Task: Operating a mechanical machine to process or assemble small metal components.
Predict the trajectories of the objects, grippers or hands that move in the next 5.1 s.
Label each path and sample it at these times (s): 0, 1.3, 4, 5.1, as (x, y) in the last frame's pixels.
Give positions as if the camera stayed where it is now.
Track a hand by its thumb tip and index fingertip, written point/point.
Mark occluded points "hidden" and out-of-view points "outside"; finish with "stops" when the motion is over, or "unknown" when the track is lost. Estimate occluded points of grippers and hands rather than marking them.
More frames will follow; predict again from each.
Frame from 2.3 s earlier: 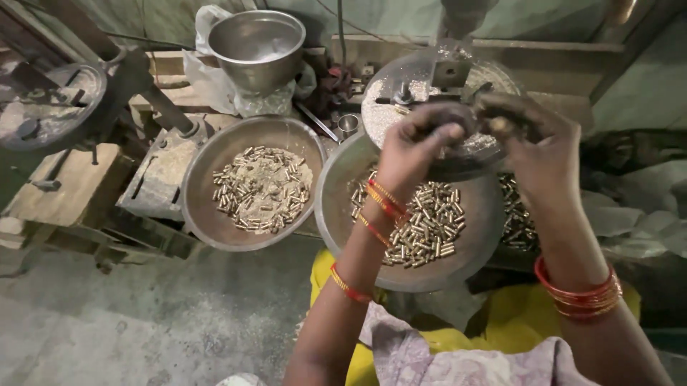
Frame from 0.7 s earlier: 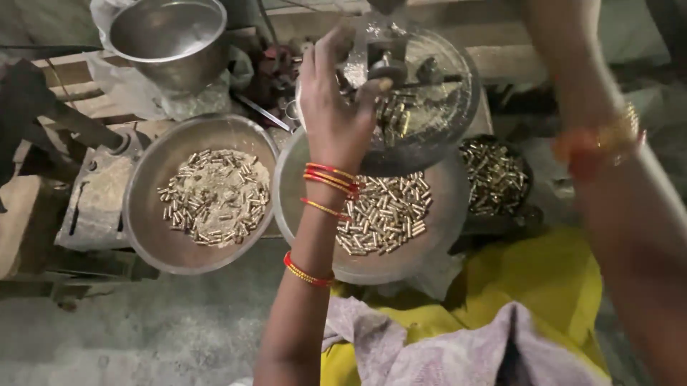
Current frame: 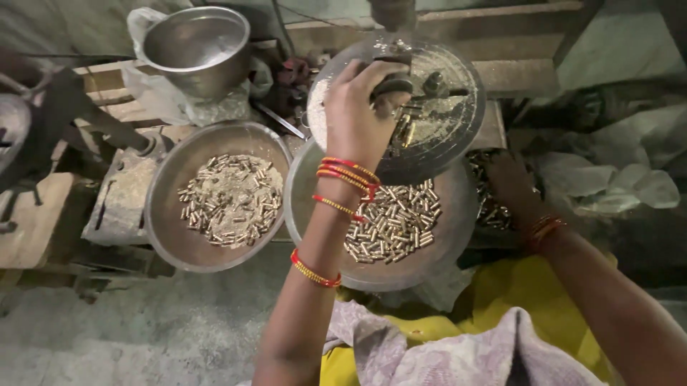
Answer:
round steel pin-holding jig: (393, 87) (366, 110) (393, 75) (397, 122)
left hand: (392, 99)/(398, 65) (370, 116)/(367, 95) (391, 86)/(359, 37) (399, 129)/(400, 100)
right hand: (487, 182)/(478, 162) (501, 156)/(501, 153) outside (496, 105)/(497, 94)

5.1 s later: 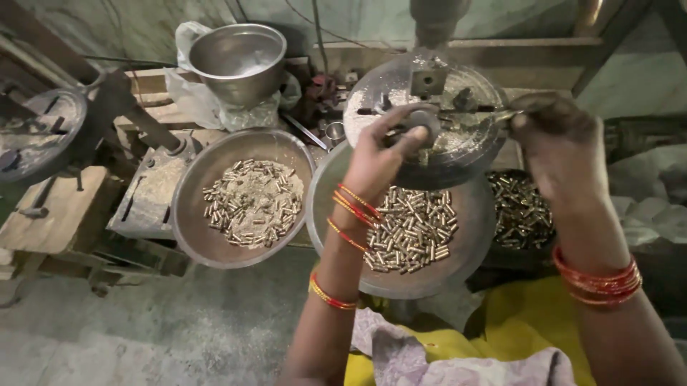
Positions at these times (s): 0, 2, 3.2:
round steel pin-holding jig: (422, 128) (417, 100) (418, 137)
left hand: (424, 134)/(426, 108) (413, 107)/(388, 66) (418, 145)/(426, 121)

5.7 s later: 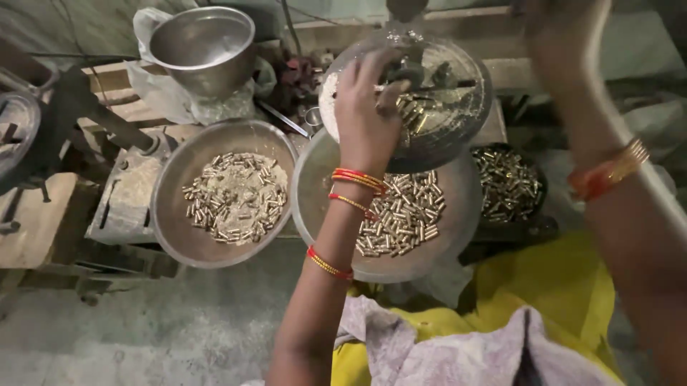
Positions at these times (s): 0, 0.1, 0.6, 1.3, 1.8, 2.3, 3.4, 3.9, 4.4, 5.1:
round steel pin-holding jig: (403, 77) (398, 78) (404, 93) (387, 108) (418, 111) (412, 71) (407, 83) (398, 92) (398, 120) (414, 111)
small bunch of brass pins: hidden hidden hidden (498, 96) (439, 104) hidden hidden hidden hidden hidden
left hand: (394, 81)/(380, 43) (402, 84)/(398, 53) (392, 104)/(411, 73) (393, 114)/(390, 90) (411, 110)/(426, 106) (409, 87)/(411, 58) (414, 89)/(379, 37) (399, 101)/(408, 71) (400, 129)/(395, 98) (412, 114)/(421, 90)
right hand: outside (498, 83)/(487, 78) (479, 160)/(477, 157) (507, 103)/(504, 88) (466, 108)/(452, 97) (495, 89)/(487, 70) unknown

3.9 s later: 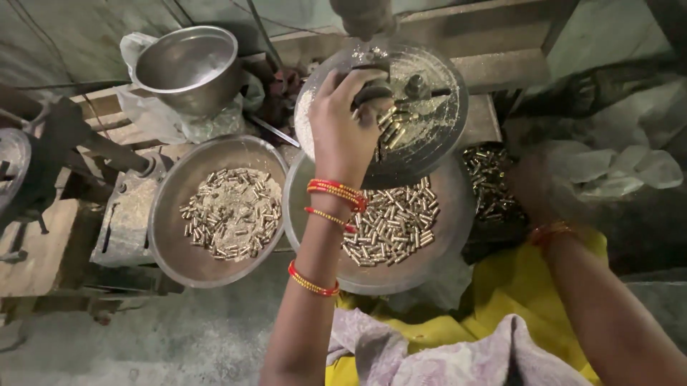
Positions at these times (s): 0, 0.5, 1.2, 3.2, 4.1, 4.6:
round steel pin-holding jig: (374, 95) (377, 123) (391, 113) (371, 99) (373, 123) (399, 125)
left hand: (376, 104)/(381, 73) (379, 132)/(372, 101) (389, 117)/(397, 91) (372, 105)/(339, 69) (386, 131)/(375, 104) (396, 130)/(405, 107)
right hand: (497, 164)/(507, 160) (496, 148)/(497, 142) (425, 95)/(422, 84) (498, 10)/(504, 13) (500, 159)/(514, 159) (445, 112)/(447, 98)

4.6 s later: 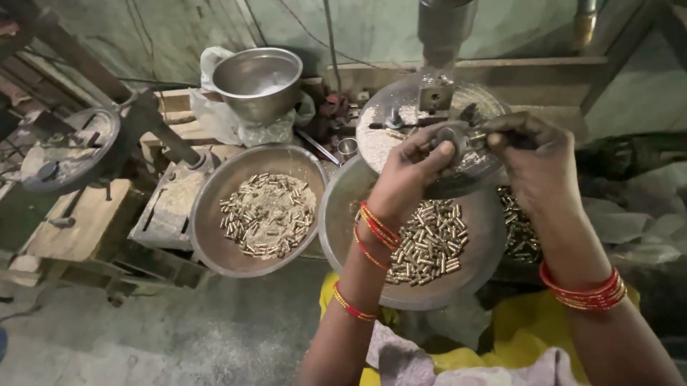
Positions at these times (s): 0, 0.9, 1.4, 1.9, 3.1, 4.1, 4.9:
round steel pin-holding jig: (451, 144) (435, 115) (426, 128) (420, 121) (411, 156) (421, 122) (425, 138)
left hand: (448, 148)/(457, 129) (415, 120)/(421, 97) (419, 136)/(397, 80) (419, 128)/(394, 94) (416, 164)/(412, 139) (408, 127)/(405, 99) (424, 139)/(397, 82)
right hand: (491, 139)/(495, 127) (575, 93)/(574, 71) unknown

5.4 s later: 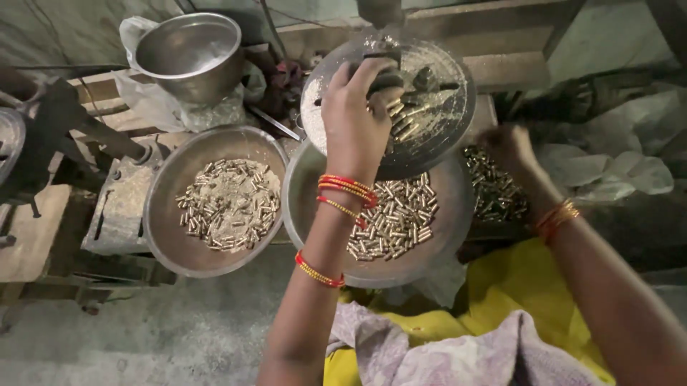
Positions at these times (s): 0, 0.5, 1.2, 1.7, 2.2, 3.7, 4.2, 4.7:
round steel pin-holding jig: (384, 81) (376, 100) (352, 128) (374, 127) (407, 131) (391, 98) (372, 91) (365, 104)
small bunch of brass pins: hidden hidden hidden (497, 109) (440, 120) hidden hidden hidden
left hand: (381, 92)/(385, 59) (384, 108)/(381, 84) (361, 131)/(347, 108) (377, 133)/(375, 107) (408, 136)/(414, 108) (392, 104)/(354, 29) (370, 97)/(336, 53) (360, 116)/(370, 82)
right hand: (484, 121)/(484, 113) (472, 176)/(463, 160) (480, 176)/(479, 170) (501, 112)/(507, 100) (456, 120)/(452, 108) unknown

